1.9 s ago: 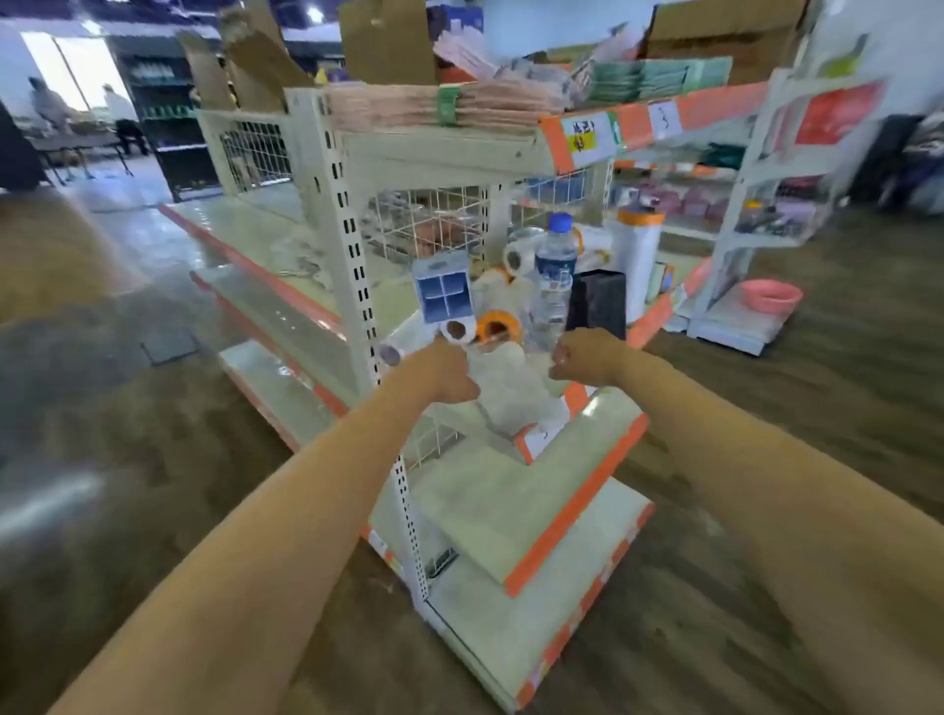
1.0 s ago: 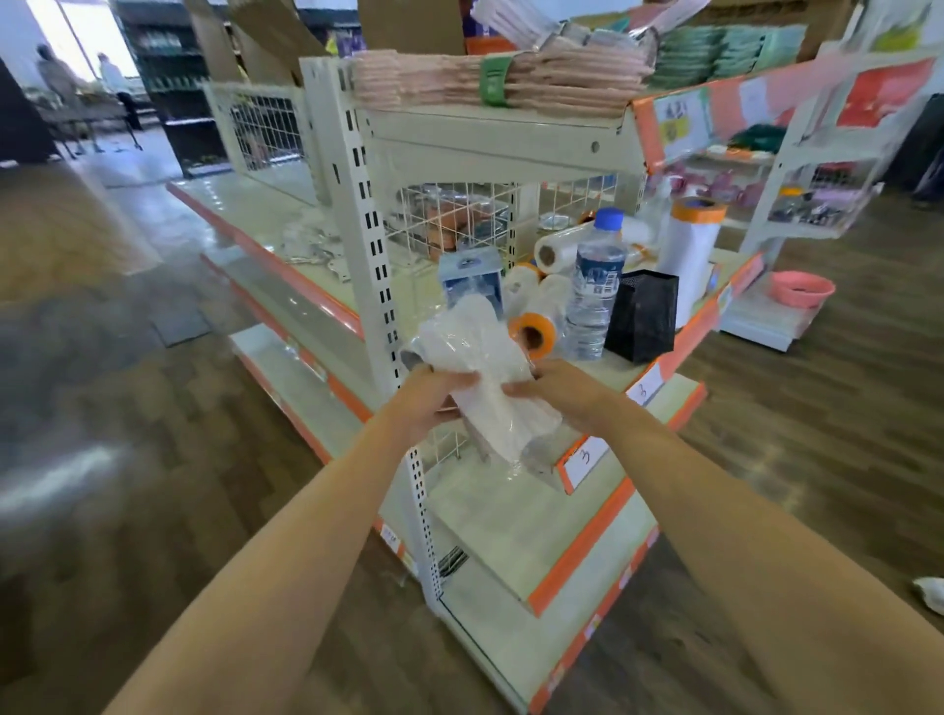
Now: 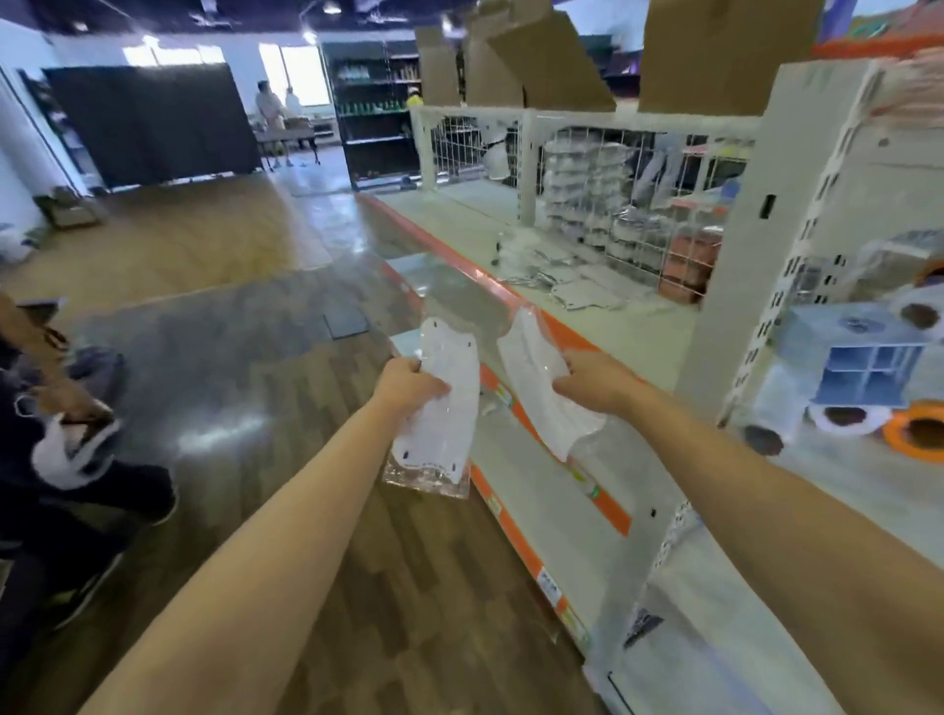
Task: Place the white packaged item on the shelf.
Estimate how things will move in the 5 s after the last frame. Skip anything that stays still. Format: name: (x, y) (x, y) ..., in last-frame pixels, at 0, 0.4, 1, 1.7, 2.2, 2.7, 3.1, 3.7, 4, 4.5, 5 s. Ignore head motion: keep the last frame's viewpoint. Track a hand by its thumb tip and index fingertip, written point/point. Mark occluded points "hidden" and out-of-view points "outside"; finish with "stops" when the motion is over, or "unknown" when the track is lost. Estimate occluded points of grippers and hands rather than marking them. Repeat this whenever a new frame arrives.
white packaged mask bundle: (546, 383) (465, 311) (423, 254) (415, 212) (404, 204) (403, 187) (422, 183) (444, 194) (460, 207) (485, 228) (509, 224)
white packaged mask with black dots: (438, 405) (392, 342) (372, 278) (374, 233) (368, 216) (377, 205) (398, 191) (440, 204) (465, 216) (485, 225) (512, 226)
left hand: (448, 389)/(440, 384) (387, 338)/(386, 329) (365, 280)/(367, 273) (366, 231)/(370, 227) (364, 211)/(365, 211) (376, 198)/(378, 199) (398, 182)/(400, 183) (437, 191)/(440, 191) (457, 201)/(459, 201) (474, 207)/(472, 203) (496, 211)/(497, 207)
right hand: (562, 382)/(552, 381) (480, 313)/(484, 301) (432, 256)/(437, 258) (420, 209)/(428, 211) (412, 198)/(415, 198) (410, 183)/(414, 179) (428, 177)/(430, 174) (456, 194)/(455, 188) (468, 202)/(467, 204) (481, 226)/(489, 227) (513, 228)/(509, 220)

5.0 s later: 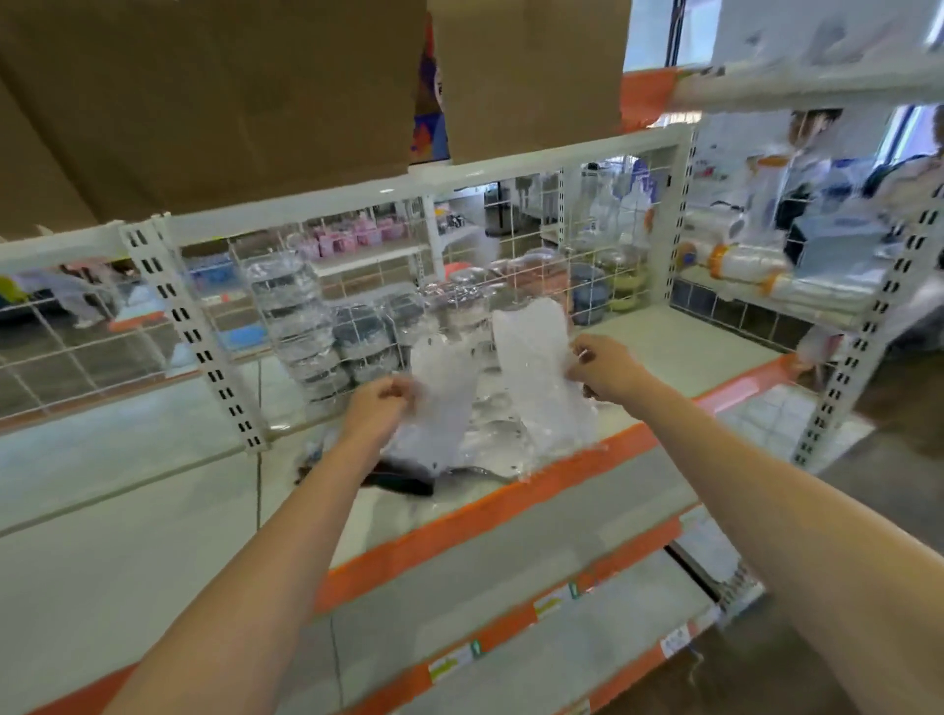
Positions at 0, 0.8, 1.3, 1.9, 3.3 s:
white packaged mask bundle: (543, 377) (555, 302) (510, 339) (382, 386) (439, 339)
white packaged mask with black dots: (437, 404) (470, 376) (470, 376) (470, 376) (534, 292)
black packaged mask: hidden (461, 301) (407, 353) (448, 293) (448, 293)
left hand: (403, 406)/(418, 395) (401, 349)/(417, 324) (394, 365)/(375, 359) (382, 384)/(375, 384) (432, 342)/(432, 338)
right hand: (566, 374)/(562, 367) (586, 314)/(557, 303) (521, 328)/(531, 335) (488, 371)/(474, 355) (543, 321)/(529, 312)

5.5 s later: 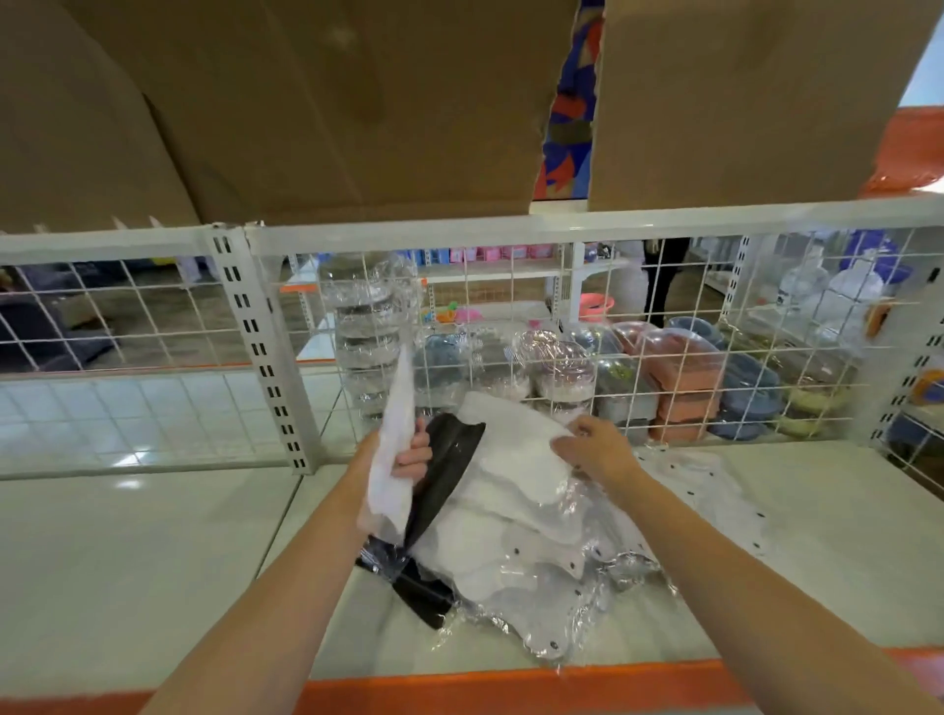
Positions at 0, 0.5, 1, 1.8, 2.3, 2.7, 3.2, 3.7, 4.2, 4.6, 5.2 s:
white packaged mask bundle: hidden (458, 437) (456, 455) (517, 474) (425, 446) (440, 456) (457, 454) (437, 467) (424, 523) (390, 507) (440, 488)
white packaged mask: (516, 442) (574, 418) (610, 457) (552, 429) hidden hidden hidden hidden hidden hidden hidden
white packaged mask: hidden hidden hidden hidden (525, 486) (525, 486) (544, 495) (536, 384) (452, 490) hidden hidden
right hand: (551, 447)/(555, 445) (628, 419)/(652, 430) (664, 445)/(658, 458) (543, 378)/(557, 350) (537, 509)/(560, 471) (548, 499)/(599, 486) (561, 494)/(602, 471) (567, 421)/(564, 389) (468, 417)/(483, 401) (547, 513)/(587, 496) (563, 451)/(524, 463)

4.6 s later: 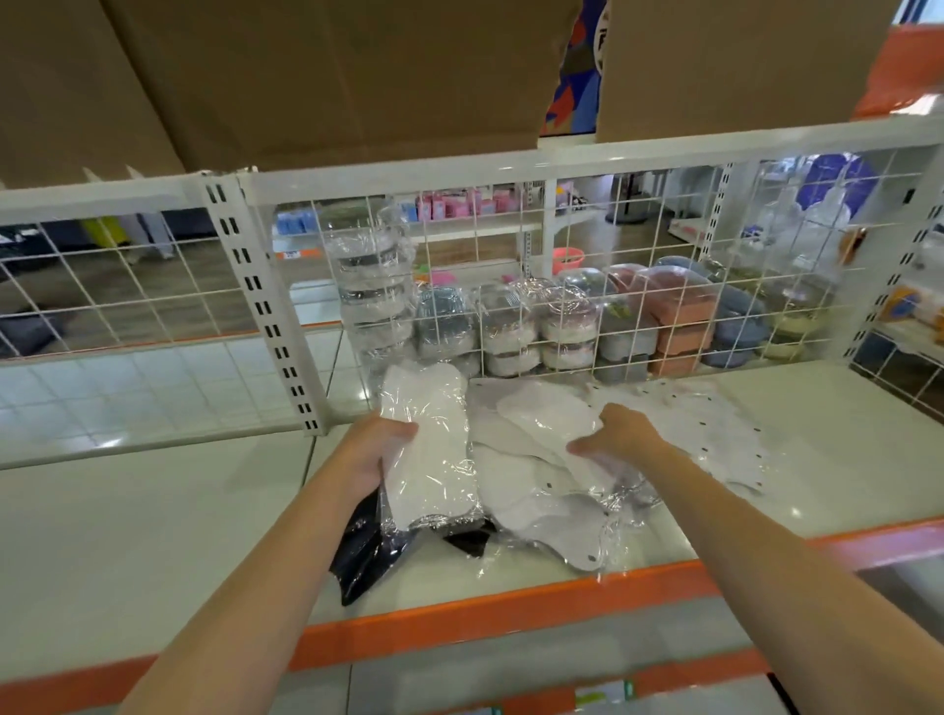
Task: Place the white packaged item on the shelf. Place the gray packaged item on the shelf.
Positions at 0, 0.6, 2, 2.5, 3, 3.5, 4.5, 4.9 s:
white packaged mask bundle: (429, 447) (475, 423) (221, 405) (203, 499) (200, 499) (124, 497) (133, 487) (133, 487)
black packaged mask: (366, 548) (366, 548) (366, 548) (366, 548) (366, 548) (366, 548) (369, 519) (385, 506)
white packaged mask: (558, 427) (576, 437) hidden hidden hidden hidden hidden hidden
left hand: (418, 434)/(424, 419) (472, 413)/(473, 391) (151, 388)/(170, 375) (149, 519)/(121, 476) (128, 523)/(123, 522) (16, 508)/(23, 483) (314, 518)/(336, 494) (450, 515)/(451, 497)
right hand: (567, 445)/(601, 427) (588, 382)/(555, 394) (292, 432)/(310, 422) (266, 478)/(281, 443) (255, 497)/(265, 475) (185, 493)/(213, 467) (375, 514)/(390, 482) (539, 555)/(547, 518)

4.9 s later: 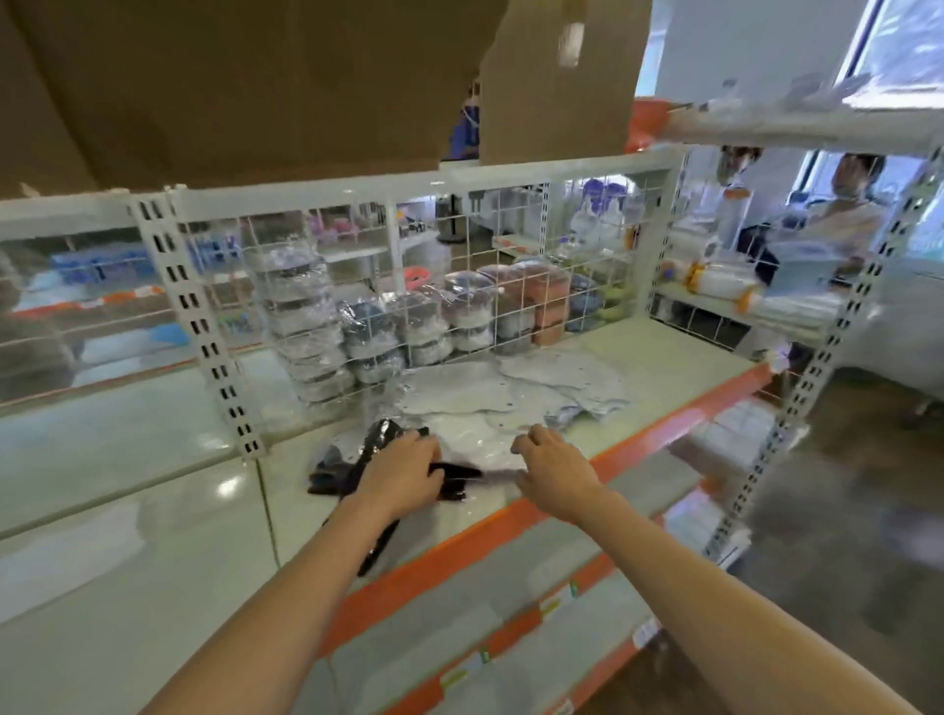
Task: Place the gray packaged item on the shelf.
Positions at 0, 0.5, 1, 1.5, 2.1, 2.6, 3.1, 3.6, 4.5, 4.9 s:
black packaged mask: (375, 479) (366, 513) stops
gray packaged masks with black loops: (454, 391) (454, 391) (449, 355) (382, 358) (364, 403) (405, 364) (382, 395) (390, 382) (414, 364) (369, 399)
gray packaged mask with black loops: hidden hidden hidden hidden hidden hidden (458, 393) (462, 327) hidden hidden
left hand: (442, 461)/(435, 452) (428, 417)/(428, 417) (422, 345)/(418, 357) (402, 342)/(392, 348) (372, 378)/(369, 385) (397, 324)/(414, 327) (382, 371)/(374, 369) (379, 361)/(375, 362) (438, 352)/(423, 351) (394, 388)/(379, 392)
right hand: (518, 468)/(513, 443) (492, 415)/(481, 385) (482, 340)/(481, 345) (445, 361)/(445, 365) (446, 332)/(439, 342) (460, 329)/(471, 325) (468, 414)/(467, 389) (479, 330)/(500, 328) (456, 347)/(465, 351) (472, 365)/(471, 376)

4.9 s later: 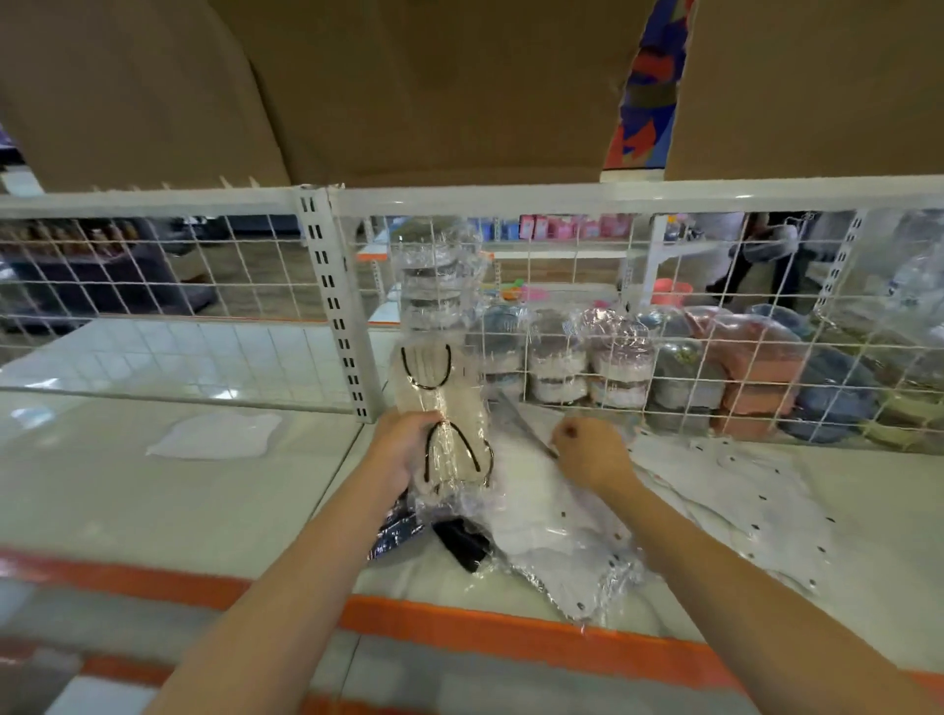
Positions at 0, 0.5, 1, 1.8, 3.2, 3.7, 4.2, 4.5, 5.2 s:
gray packaged masks with black loops: (443, 417) (420, 451) (297, 442) (193, 428) (110, 439) (78, 417) (80, 422) (80, 422) hidden
left hand: (444, 419)/(439, 416) (399, 410)/(405, 434) (284, 461)/(282, 437) (71, 431)/(55, 418) (36, 450)/(27, 443) (3, 443)/(7, 448) (69, 437)/(85, 435) (143, 487)/(160, 478) (383, 593)/(399, 581)
right hand: (563, 428)/(558, 441) (445, 454)/(458, 463) (312, 469)/(319, 469) (226, 438)/(243, 427) (130, 436)/(138, 431) (97, 414)/(92, 412) (127, 414)/(140, 394) (181, 488)/(194, 466) outside/(457, 687)

